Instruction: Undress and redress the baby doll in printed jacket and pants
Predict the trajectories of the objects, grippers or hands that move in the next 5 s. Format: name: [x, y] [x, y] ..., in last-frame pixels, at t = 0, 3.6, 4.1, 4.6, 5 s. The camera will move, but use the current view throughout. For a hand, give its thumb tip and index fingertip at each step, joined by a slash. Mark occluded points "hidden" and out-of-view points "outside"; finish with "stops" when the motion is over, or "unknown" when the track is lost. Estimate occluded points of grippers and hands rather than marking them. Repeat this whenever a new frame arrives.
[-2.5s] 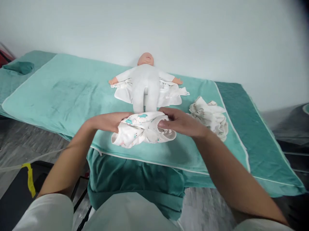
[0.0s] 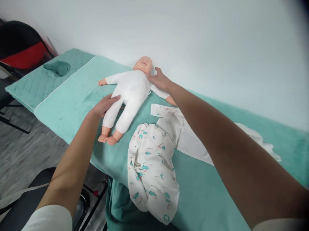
white baby pants with teal print: [152, 168] outside outside outside outside
white baby jacket with teal print: [189, 136] outside hidden hidden hidden
left hand: [121, 96]/[121, 96] [65, 199]/[53, 198] unknown
right hand: [149, 76]/[155, 71] outside outside outside outside

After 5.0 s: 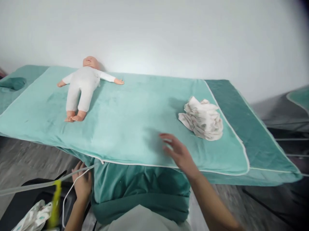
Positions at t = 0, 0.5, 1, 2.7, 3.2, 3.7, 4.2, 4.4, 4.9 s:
cream baby jacket with grey print: [200, 120] [197, 117] [205, 110] [174, 113] [173, 113] [172, 113] [159, 107] [148, 106] [137, 110]
cream printed baby pants: [207, 118] [206, 112] [213, 105] [178, 104] [180, 104] [182, 103] [179, 100] [182, 105] [164, 118]
left hand: [89, 169]/[85, 163] [138, 130]/[139, 124] [158, 120]/[158, 114] unknown
right hand: [164, 146]/[161, 139] [202, 122]/[209, 110] [223, 88]/[226, 91] [159, 131]/[155, 122] [160, 130]/[156, 122] [165, 128]/[164, 123] [169, 108]/[165, 109] [154, 121]/[152, 107] [169, 109]/[165, 108]

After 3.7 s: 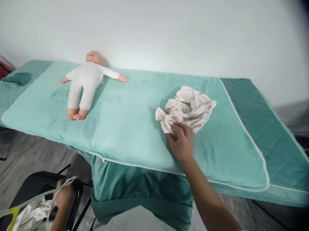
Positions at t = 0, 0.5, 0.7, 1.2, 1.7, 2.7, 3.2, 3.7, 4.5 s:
cream baby jacket with grey print: [180, 115] [166, 112] [154, 109] [139, 112] [115, 121] [119, 131] [121, 99] [108, 105] [149, 136]
cream printed baby pants: [193, 106] [194, 108] [197, 113] [171, 123] [156, 125] [217, 127] [229, 151] stops
left hand: [76, 176]/[74, 183] [154, 139]/[147, 123] [156, 112]/[148, 106] [111, 99]/[115, 94] [79, 102]/[79, 97] [99, 112]/[101, 109] [103, 87]/[111, 65] [127, 113]/[130, 88] [137, 90]/[141, 88]
right hand: [170, 131]/[169, 126] [178, 113]/[172, 112] [158, 124]/[157, 108] [177, 111]/[172, 111] [163, 112]/[167, 113] [218, 127]/[227, 128] [143, 142]/[153, 118] [124, 120]/[123, 108] [152, 95]/[152, 96]

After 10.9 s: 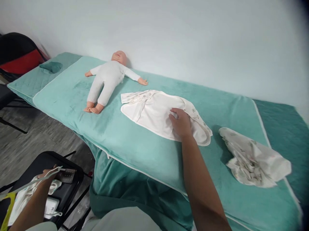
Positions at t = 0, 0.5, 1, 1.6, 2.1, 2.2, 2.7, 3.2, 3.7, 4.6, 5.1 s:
baby doll: [109, 76] [109, 76] [109, 76] [109, 76] [109, 76] [109, 76] [109, 76] [111, 79] [140, 92] [175, 118] [179, 121]
cream baby jacket with grey print: [163, 114] [163, 115] [167, 114] [166, 112] [163, 114] [163, 114] [163, 114] [163, 114] [163, 114] [163, 114] [153, 115]
right hand: [170, 115]/[169, 111] [205, 120]/[207, 122] [234, 108]/[239, 109] [195, 112]/[194, 112] [179, 132]/[181, 139] [179, 131]/[183, 139] [151, 95]/[151, 93] [116, 62]/[121, 63] [150, 67]/[157, 64] [143, 100]/[143, 97] [152, 99]/[153, 96]

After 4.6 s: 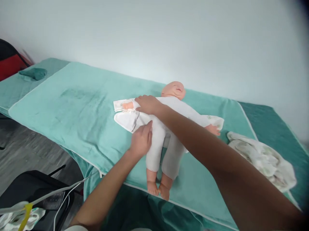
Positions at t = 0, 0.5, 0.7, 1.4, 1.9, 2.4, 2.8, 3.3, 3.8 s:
baby doll: [171, 125] [175, 128] [173, 127] [174, 122] [174, 121] [165, 118] [166, 122] stops
cream baby jacket with grey print: [138, 119] [148, 121] [146, 122] [147, 119] [147, 119] [143, 110] [150, 108] [148, 114] [146, 115]
left hand: [150, 129]/[153, 121] [132, 104]/[133, 105] [131, 104]/[132, 105] [144, 107]/[144, 107] [146, 101]/[149, 99] [157, 95]/[160, 94] [170, 105]/[167, 108] [125, 112]/[123, 100] [110, 108]/[111, 98]
right hand: [137, 107]/[137, 104] [147, 106]/[147, 103] [144, 106]/[147, 103] [198, 111]/[196, 112] [197, 116]/[195, 113] [179, 116]/[176, 107] [175, 119]/[173, 108] [176, 119]/[176, 110] unknown

